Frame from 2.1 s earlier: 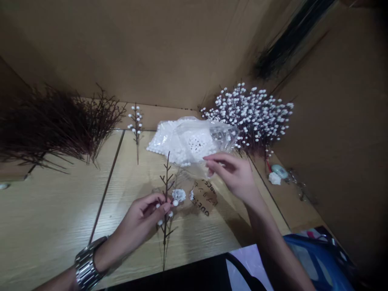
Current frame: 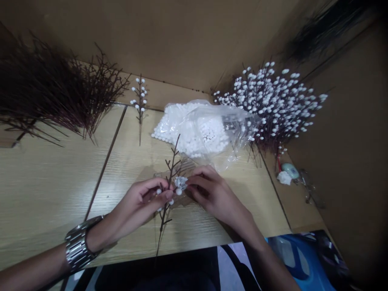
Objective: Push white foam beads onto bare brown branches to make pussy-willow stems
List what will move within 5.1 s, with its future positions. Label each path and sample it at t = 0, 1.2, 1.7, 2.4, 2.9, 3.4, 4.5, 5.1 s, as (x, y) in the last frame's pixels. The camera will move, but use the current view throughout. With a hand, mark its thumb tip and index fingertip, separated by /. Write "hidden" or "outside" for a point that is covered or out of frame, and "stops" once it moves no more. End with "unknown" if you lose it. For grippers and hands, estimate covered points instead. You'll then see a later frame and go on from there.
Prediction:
brown branch with a few white beads: (169, 186) (170, 187) (169, 191) (170, 192) (170, 191) (171, 192) (172, 190) (180, 219)
white foam bead: (185, 186) (192, 187) (181, 190) (180, 191) (179, 192) (179, 192) (178, 192) (184, 231)
left hand: (173, 191)/(171, 199) (174, 193)/(170, 201) (175, 195)/(172, 203) (174, 196)/(174, 201) (174, 195)/(173, 201) (174, 195)/(173, 201) (174, 195)/(170, 201) (178, 226)/(168, 227)
right hand: (191, 188)/(185, 188) (195, 187)/(193, 183) (181, 192)/(180, 188) (182, 191)/(180, 187) (181, 194)/(181, 189) (180, 194)/(180, 190) (195, 189)/(191, 187) (218, 173)/(211, 166)

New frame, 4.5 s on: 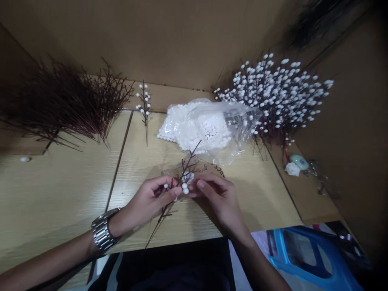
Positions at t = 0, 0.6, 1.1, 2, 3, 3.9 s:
brown branch with a few white beads: (179, 184) (187, 206) (205, 213) (183, 197) stops
white foam bead: (184, 186) (191, 217) (215, 233) (192, 217) stops
left hand: (181, 188)/(178, 194) (186, 215)/(177, 216) unknown
right hand: (199, 182)/(196, 180) (217, 164)/(211, 158) (217, 164)/(215, 166) (215, 129)/(210, 130) (207, 132)/(203, 133) (213, 197)/(214, 180)

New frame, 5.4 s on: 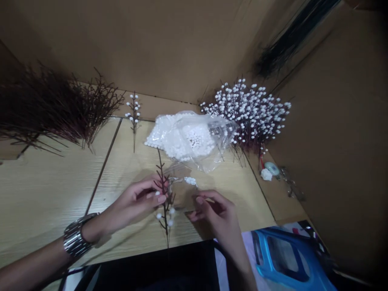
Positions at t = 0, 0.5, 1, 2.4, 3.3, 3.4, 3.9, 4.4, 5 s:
brown branch with a few white beads: (164, 196) (153, 186) (149, 186) (149, 185) (167, 208) (168, 210) stops
cardboard scrap with white glue: (181, 186) (176, 189) (171, 185) stops
white foam bead: (172, 211) (156, 205) (151, 201) (150, 201) (172, 230) (174, 233) (176, 237) (176, 230) (175, 231)
white foam bead: hidden hidden hidden (186, 184) (201, 183) (201, 185) (192, 199) (180, 207) (177, 207)
left hand: (167, 196)/(168, 198) (157, 189)/(152, 196) (155, 187)/(149, 194) (152, 186)/(151, 189) (171, 210)/(164, 215) (173, 215)/(167, 218) (173, 216)/(169, 220) (173, 211)/(168, 217) (173, 211)/(170, 218)
right hand: (197, 198)/(197, 197) (185, 208)/(184, 203) (190, 206)/(185, 202) (193, 190)/(187, 186) (202, 185)/(200, 182) (202, 185)/(200, 183) (195, 199)/(192, 197) (181, 209)/(179, 204) (179, 210)/(176, 204)

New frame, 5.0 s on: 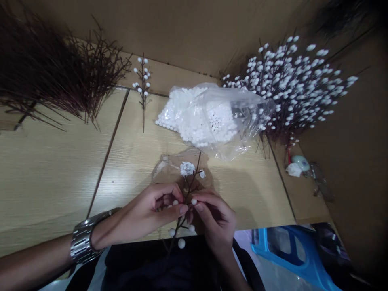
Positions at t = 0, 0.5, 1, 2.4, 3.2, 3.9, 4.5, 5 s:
brown branch with a few white beads: (184, 205) (181, 207) (180, 206) (184, 202) (193, 217) (185, 200) stops
white foam bead: (192, 229) (187, 230) (184, 231) (186, 230) hidden hidden hidden hidden
white foam bead: (194, 201) (191, 202) (189, 204) (189, 203) (188, 232) (189, 216) (186, 212) (186, 212)
white foam bead: hidden hidden hidden hidden hidden (213, 160) (205, 174) (204, 174)
left hand: (189, 206)/(185, 213) (188, 205)/(182, 211) (185, 205)/(178, 213) (188, 205)/(180, 211) (186, 230)/(186, 233) (189, 203)/(182, 207) (188, 198)/(183, 202) (188, 197)/(184, 202)
right hand: (195, 204)/(194, 199) (194, 206)/(192, 200) (191, 208)/(188, 202) (217, 111)/(216, 119) (217, 176)/(209, 174) (211, 164)/(206, 155) (212, 177)/(204, 172) (210, 177)/(203, 175)

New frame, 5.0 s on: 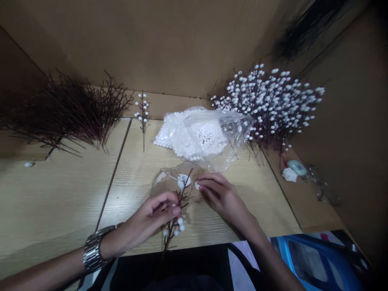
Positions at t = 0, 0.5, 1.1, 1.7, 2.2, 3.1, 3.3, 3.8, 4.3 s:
white foam bead: (197, 185) (197, 186) (202, 197) (192, 200) (189, 201) (186, 206) stops
right hand: (203, 188)/(196, 186) (202, 190)/(196, 185) (203, 199)/(202, 195) (191, 204)/(193, 197) (191, 206)/(191, 199) (187, 211)/(188, 205) stops

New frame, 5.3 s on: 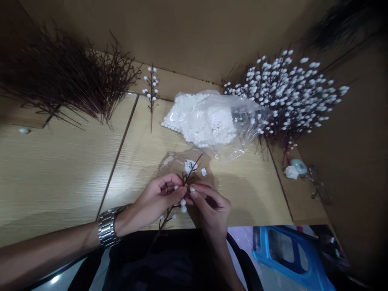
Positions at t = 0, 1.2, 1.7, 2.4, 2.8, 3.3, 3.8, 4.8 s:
brown branch with a few white beads: (181, 190) (196, 205) (186, 200) (186, 199) stops
white foam bead: (182, 202) (200, 210) (188, 206) (189, 205) stops
white foam bead: (192, 189) (192, 192) (179, 190) stops
white foam bead: hidden hidden hidden hidden hidden (229, 159) (206, 173) (216, 180)
left hand: (190, 190)/(184, 194) (185, 188)/(198, 195) (192, 195)/(186, 204) (192, 196)/(186, 204) (191, 194)/(190, 200) (194, 194)/(192, 200) (195, 197)/(192, 202) (193, 195)/(193, 199)
right hand: (192, 192)/(192, 188) (214, 169)/(214, 172) (229, 140)/(223, 138) (220, 126)/(215, 129) (223, 123)/(217, 123) (229, 160)/(225, 154) (212, 173)/(205, 169) (218, 179)/(215, 177)

